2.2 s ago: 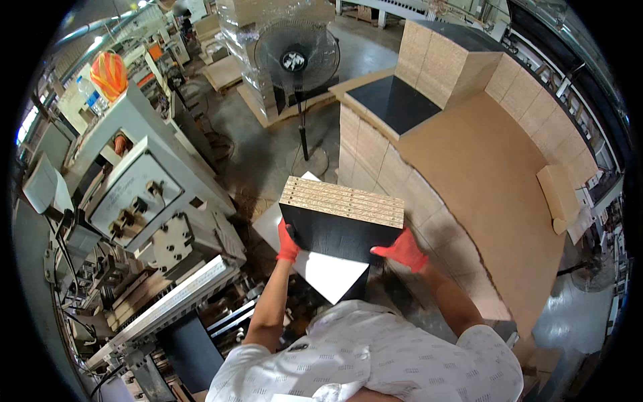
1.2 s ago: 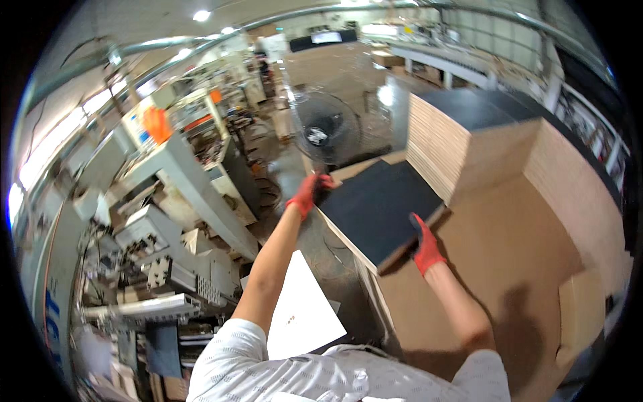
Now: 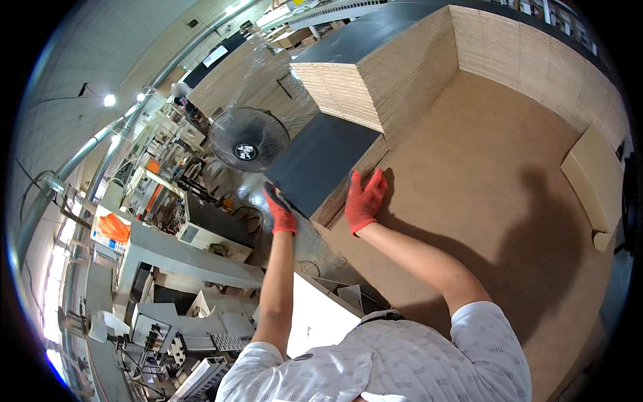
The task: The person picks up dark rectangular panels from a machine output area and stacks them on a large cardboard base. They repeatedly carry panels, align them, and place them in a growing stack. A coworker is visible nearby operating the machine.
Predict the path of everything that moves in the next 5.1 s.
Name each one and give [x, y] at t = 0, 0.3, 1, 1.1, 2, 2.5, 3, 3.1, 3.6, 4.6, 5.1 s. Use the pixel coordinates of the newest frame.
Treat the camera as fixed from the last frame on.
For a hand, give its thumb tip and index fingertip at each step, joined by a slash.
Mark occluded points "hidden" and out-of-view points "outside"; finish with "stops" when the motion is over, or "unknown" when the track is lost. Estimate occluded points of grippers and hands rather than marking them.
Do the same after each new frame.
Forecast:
bundle of black laminated panels: [325, 166] [323, 166] [325, 167] [318, 170] [328, 162] [314, 165] [322, 164] [323, 162] [322, 161] [325, 152] [320, 164]
left hand: [262, 185]/[271, 178] [261, 172]/[273, 166] [257, 178]/[272, 169] [254, 180]/[271, 169] [269, 189]/[269, 178] [285, 195]/[281, 184] [258, 187]/[258, 179] [261, 181]/[261, 173] [269, 196]/[266, 187] [294, 178]/[274, 178] [282, 188]/[271, 181]
right hand: [349, 176]/[373, 171] [345, 184]/[370, 173] [348, 186]/[368, 173] [346, 187]/[365, 173] [354, 182]/[370, 170] [379, 132]/[399, 129] [383, 131]/[399, 125] [387, 130]/[403, 124] [392, 124]/[401, 122] [385, 124]/[388, 122] [385, 132]/[394, 126]

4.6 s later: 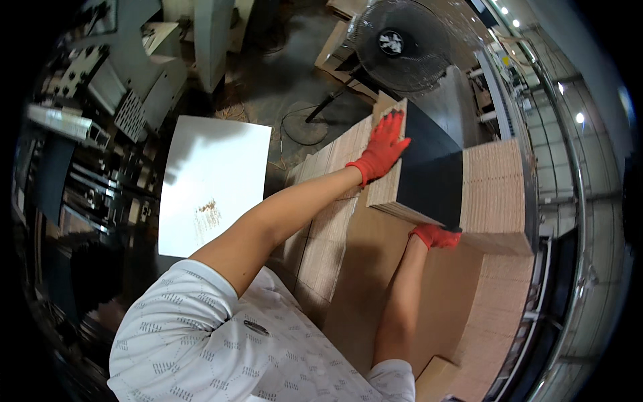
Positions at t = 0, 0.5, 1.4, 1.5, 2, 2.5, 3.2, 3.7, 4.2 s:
left hand: [408, 143]/[401, 115] [399, 133]/[398, 111] [402, 125]/[401, 113] [398, 122]/[396, 111] [401, 146]/[399, 131] [372, 204]/[367, 162] [370, 199]/[365, 159] [364, 200]/[359, 157] [375, 208]/[368, 163]
right hand: [454, 222]/[453, 221] [454, 231]/[455, 234] [456, 245]/[454, 242] [456, 241]/[454, 240] [458, 237]/[458, 238] [459, 239]/[459, 239] [457, 233]/[457, 234] stops

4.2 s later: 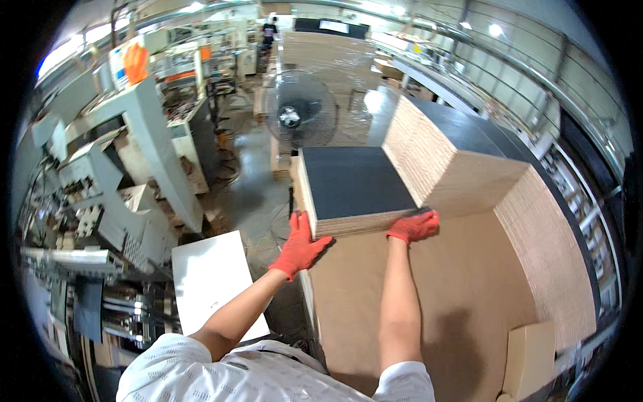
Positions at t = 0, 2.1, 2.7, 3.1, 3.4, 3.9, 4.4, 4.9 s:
bundle of black laminated panels: [357, 184] hidden hidden hidden hidden hidden hidden [347, 197]
black rectangular panel: hidden [89, 310] [89, 310] [89, 310] [93, 307] [85, 323] [156, 339] [205, 317]
black rectangular panel: hidden outside [106, 398] [112, 399] outside outside [92, 338] [93, 309]
left hand: [330, 241]/[305, 213] outside outside outside outside outside [101, 360]/[102, 360] [97, 328]/[100, 333]
right hand: [431, 213]/[431, 213] [124, 338]/[122, 323] [126, 335]/[123, 322] [112, 331]/[115, 326] [118, 324]/[118, 326] [113, 339]/[116, 342] [214, 378]/[212, 375] [257, 359]/[256, 350]

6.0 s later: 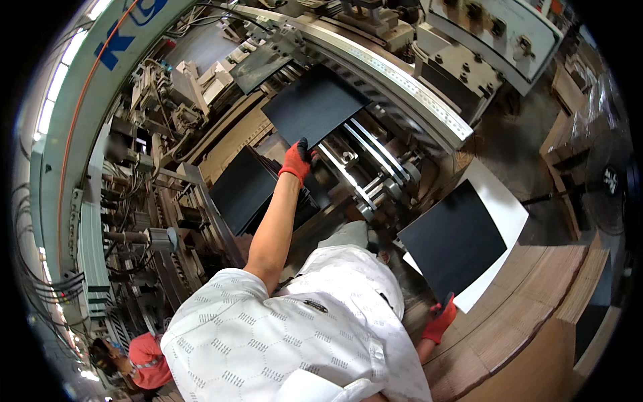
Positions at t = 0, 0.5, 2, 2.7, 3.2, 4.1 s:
black rectangular panel: [314, 108] [303, 111] [299, 109] [418, 251] [455, 252] [437, 239]
black rectangular panel: [244, 189] [244, 189] [242, 188] [314, 109] [318, 108] [311, 111]
left hand: [303, 138]/[306, 140] [304, 147]/[307, 153] [231, 213]/[232, 212] [298, 124]/[298, 129] [294, 121]/[294, 127] [249, 203]/[237, 200]
right hand: [454, 297]/[444, 301] [454, 254]/[454, 263] [323, 134]/[326, 134] [426, 327]/[436, 310] [448, 309]/[456, 304] [387, 231]/[394, 221]

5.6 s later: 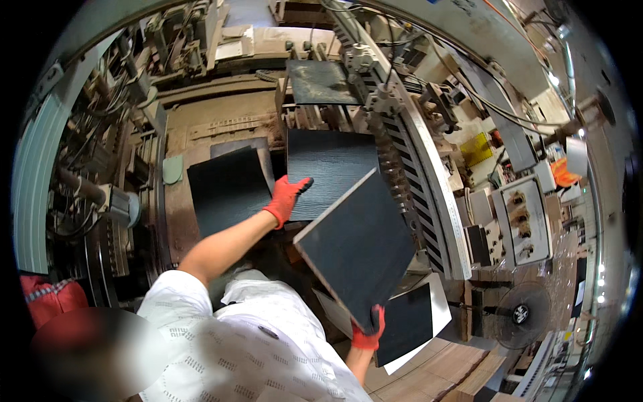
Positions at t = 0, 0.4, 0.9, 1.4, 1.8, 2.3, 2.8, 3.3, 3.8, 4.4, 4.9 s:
black rectangular panel: [359, 246] [387, 325] [394, 331] [399, 319] [402, 322] [402, 322] [402, 322] [402, 322] hidden hidden hidden
black rectangular panel: [330, 171] [348, 169] [351, 168] [349, 168] [349, 168] [349, 168] [351, 170] [360, 261] [381, 323] [398, 330] [398, 316]
black rectangular panel: [229, 191] [229, 191] [229, 191] [229, 191] [229, 191] [229, 191] [212, 217] [298, 186] [352, 168] stops
left hand: [305, 180]/[303, 180] [325, 166]/[316, 167] [324, 160]/[311, 163] [289, 185]/[283, 183] [204, 212]/[192, 211] [198, 211]/[197, 221] [188, 244]/[182, 232] [262, 195]/[265, 192] [326, 169]/[318, 175] [324, 165]/[318, 166] [302, 179]/[304, 182]
right hand: [378, 307]/[376, 292] [374, 381]/[381, 368] [372, 373]/[380, 370] [387, 354]/[391, 359] [371, 275]/[375, 269] [342, 193]/[352, 196] [347, 200]/[348, 200] [368, 317]/[368, 306] [360, 377]/[372, 364] [378, 364]/[387, 358] [392, 351]/[407, 357]

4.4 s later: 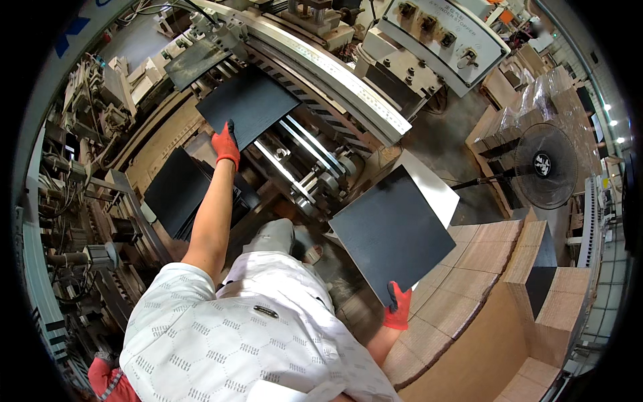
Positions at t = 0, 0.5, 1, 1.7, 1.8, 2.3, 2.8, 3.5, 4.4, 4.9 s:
black rectangular panel: [393, 234] [385, 219] [378, 220] [378, 220] [378, 220] [378, 220] hidden hidden hidden hidden
black rectangular panel: [247, 107] [240, 107] [240, 107] [240, 107] [242, 103] [273, 168] [358, 224] [389, 236] [394, 224] [384, 222]
black rectangular panel: [177, 191] [177, 191] [177, 191] [169, 212] [170, 211] [215, 140] [249, 107] [249, 106] [247, 106] [253, 106]
left hand: [228, 119]/[227, 124] [217, 143]/[223, 145] [173, 222]/[167, 229] [163, 238]/[168, 243] [164, 234]/[170, 242] [196, 170]/[200, 169] [231, 125]/[232, 131] [228, 123]/[229, 131] [227, 122]/[229, 131] [182, 210]/[172, 213]
right hand: [390, 283]/[401, 271] [397, 261]/[421, 261] [269, 156]/[274, 152] [265, 135]/[270, 136] [262, 132]/[266, 133] [329, 224]/[326, 213] [370, 300]/[380, 276] [403, 303]/[410, 283] [392, 273]/[397, 265] [387, 228]/[390, 239]

